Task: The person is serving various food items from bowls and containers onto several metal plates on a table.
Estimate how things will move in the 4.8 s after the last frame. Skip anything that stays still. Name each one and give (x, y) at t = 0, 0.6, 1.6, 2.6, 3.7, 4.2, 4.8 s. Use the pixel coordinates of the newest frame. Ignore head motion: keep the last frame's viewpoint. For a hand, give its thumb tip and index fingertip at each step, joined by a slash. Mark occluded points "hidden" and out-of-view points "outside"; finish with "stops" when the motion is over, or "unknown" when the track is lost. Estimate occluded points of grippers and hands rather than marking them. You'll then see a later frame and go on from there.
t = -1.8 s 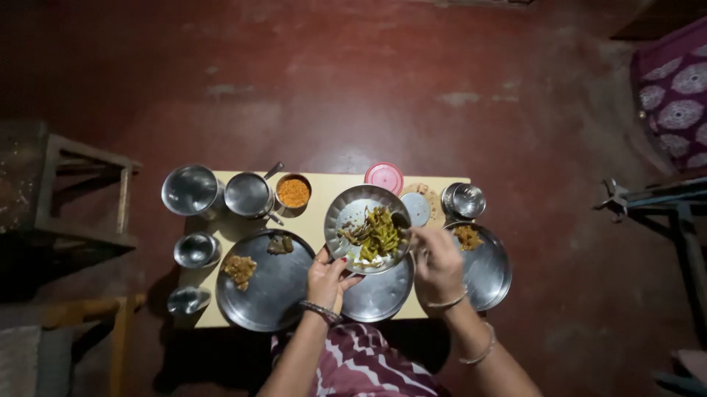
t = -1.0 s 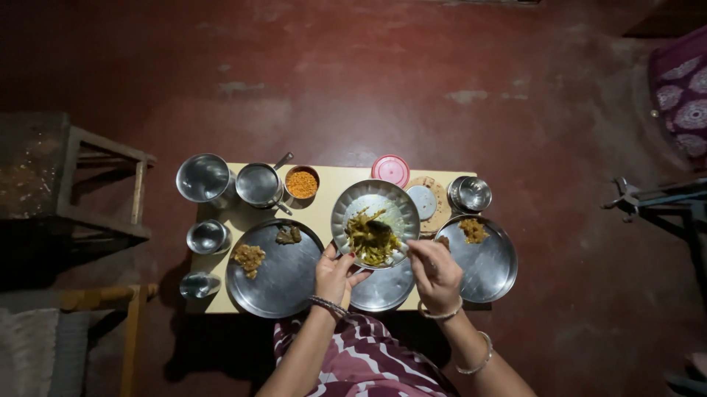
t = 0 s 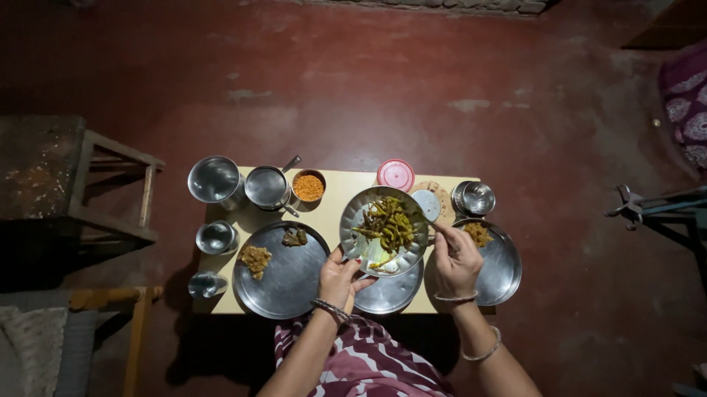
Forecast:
fluted steel bowl of green vegetables: (383, 230) (382, 227) (384, 229) (395, 234) (398, 237) (395, 232) (396, 231)
steel spoon: (424, 221) (394, 259) (385, 264) (395, 247) (419, 210) (417, 246) (448, 215)
left hand: (358, 260)/(358, 242) (358, 257)/(358, 241) (361, 260)/(359, 241) (366, 264)/(369, 245) (370, 265)/(372, 247) (367, 262)/(369, 242) (367, 262)/(368, 240)
right hand: (439, 234)/(439, 224) (413, 272)/(408, 261) (401, 279)/(398, 263) (421, 252)/(410, 243) (441, 219)/(437, 208) (447, 251)/(437, 243) (470, 227)/(468, 216)

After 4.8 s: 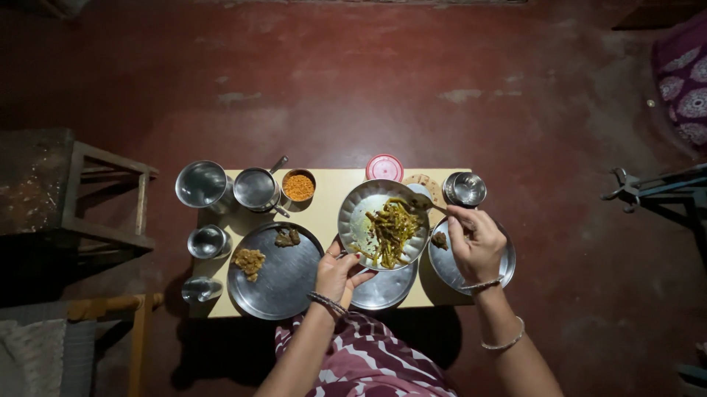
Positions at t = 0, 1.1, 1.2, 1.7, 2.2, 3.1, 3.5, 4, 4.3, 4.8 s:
steel spoon: (432, 205) (415, 208) (407, 218) (403, 221) (409, 225) (405, 226) (399, 227) (412, 218) (424, 213) (409, 224)
right hand: (454, 217)/(452, 206) (431, 222)/(430, 208) (425, 232)/(422, 222) (422, 239)/(417, 226) (431, 244)/(430, 234) (426, 227)/(422, 220) (412, 228)/(405, 226) (436, 223)/(431, 215) (445, 215)/(442, 207) (421, 227)/(414, 223)

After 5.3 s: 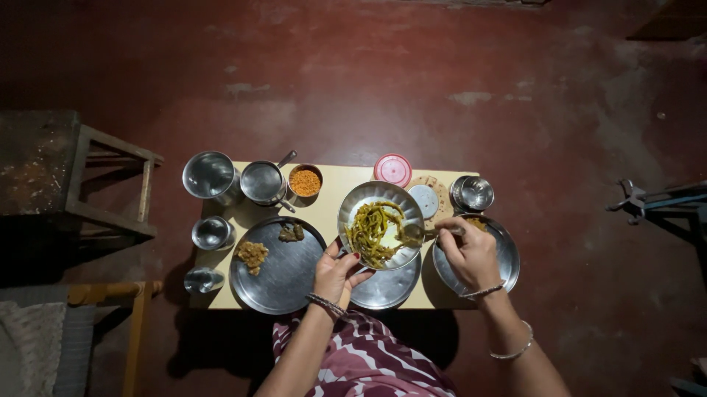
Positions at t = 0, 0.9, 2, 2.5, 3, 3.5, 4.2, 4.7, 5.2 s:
fluted steel bowl of green vegetables: (380, 225) (379, 226) (328, 249) (298, 268) (302, 275) (298, 291) (294, 288) (294, 289) (300, 271)
steel spoon: (426, 232) (412, 229) (350, 226) (315, 245) (321, 243) (337, 235) (322, 236) (336, 236) (325, 248)
left hand: (356, 255)/(354, 236) (355, 255)/(353, 236) (304, 283)/(305, 265) (277, 296)/(278, 282) (281, 299)/(282, 285) (278, 316)/(279, 301) (276, 314)/(276, 300) (275, 315)/(275, 301) (280, 298)/(281, 285)
right hand: (443, 229)/(440, 223) (433, 225)/(425, 223) (367, 222)/(360, 221) (334, 232)/(328, 232) (337, 237)/(332, 236) (348, 232)/(345, 231) (331, 250)/(326, 239) (353, 241)/(350, 237) (345, 251)/(340, 248)

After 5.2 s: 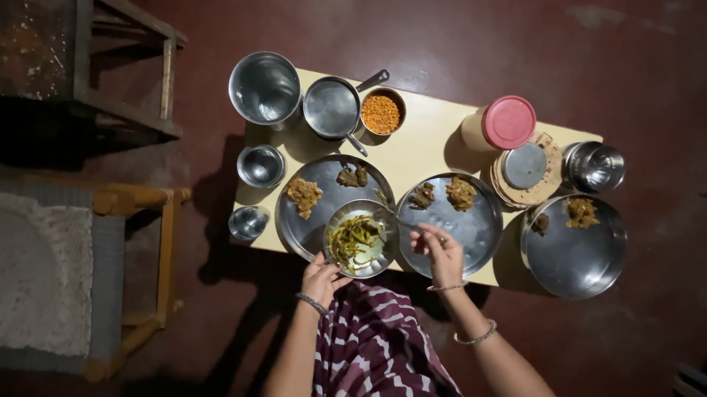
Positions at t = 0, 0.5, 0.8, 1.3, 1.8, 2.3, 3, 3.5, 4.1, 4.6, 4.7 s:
fluted steel bowl of green vegetables: (361, 238) (381, 239) (400, 248) (444, 268) (504, 270) (531, 283) (535, 281) (540, 285) (527, 271) (524, 267) (523, 265)
steel spoon: (402, 223) (413, 245) (432, 256) (482, 288) (581, 305) (574, 301) (566, 292) (559, 279) (562, 276) stops
left hand: (336, 266)/(338, 250) (351, 265)/(354, 248) (365, 273)/(369, 252) (404, 288)/(411, 267) (462, 289)/(467, 264) (488, 300)/(495, 272) (493, 300)/(497, 270) (500, 302)/(502, 270) (487, 291)/(488, 261) (483, 286)/(487, 260) (482, 285)/(486, 259)
right hand: (428, 234)/(420, 226) (444, 257)/(436, 248) (458, 272)/(452, 259) (497, 312)/(496, 296) (601, 333)/(603, 317) (599, 320)/(589, 305) (601, 309)/(589, 297) (586, 292)/(574, 280) (601, 301)/(590, 287) (600, 295)/(588, 281) (599, 295)/(589, 282)

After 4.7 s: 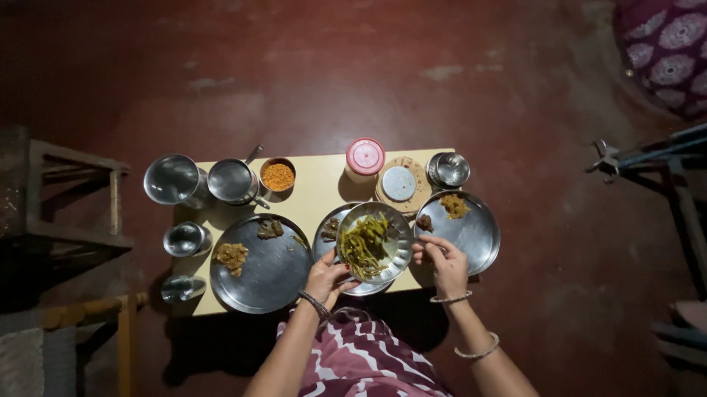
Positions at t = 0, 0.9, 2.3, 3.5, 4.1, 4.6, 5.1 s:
fluted steel bowl of green vegetables: (374, 241) (374, 241) (347, 262) (354, 259) (354, 256) (361, 249) (363, 248)
left hand: (346, 265)/(350, 247) (346, 266)/(349, 247) (323, 283)/(325, 269) (331, 275)/(333, 263) (331, 273)/(333, 262) (333, 270)/(335, 256) (336, 269)/(340, 254)
right hand: (429, 244)/(422, 238) (430, 241)/(420, 234) (428, 246)/(422, 241) (415, 249)/(416, 245) (424, 256)/(420, 250) (417, 252)/(412, 246) (415, 254)/(411, 247)

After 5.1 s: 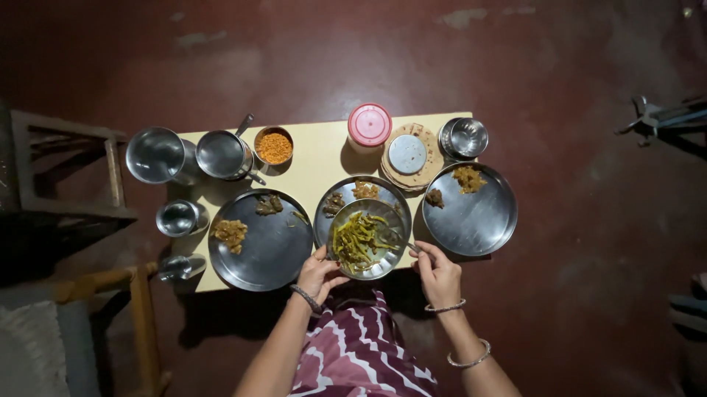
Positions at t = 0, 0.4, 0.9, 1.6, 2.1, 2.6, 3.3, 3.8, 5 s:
fluted steel bowl of green vegetables: (367, 239) (368, 244) (360, 250) (383, 247) (391, 243) (410, 240) (450, 221) (458, 224) (458, 219)
steel spoon: (403, 243) (385, 259) (394, 264) (417, 259) (432, 252) (454, 243) (520, 214) (502, 208) (503, 235)
left hand: (337, 263)/(341, 245) (337, 268)/(341, 245) (329, 275)/(334, 256) (349, 272)/(354, 247) (357, 265)/(362, 241) (375, 253)/(383, 232) (423, 231)/(423, 216) (430, 235)/(430, 219) (427, 238)/(428, 216)
right hand: (422, 252)/(418, 242) (409, 261)/(399, 254) (418, 269)/(409, 262) (448, 268)/(434, 258) (463, 265)/(451, 255) (486, 264)/(475, 254) (541, 226)/(534, 220) (519, 217)/(519, 211) (526, 244)/(519, 235)

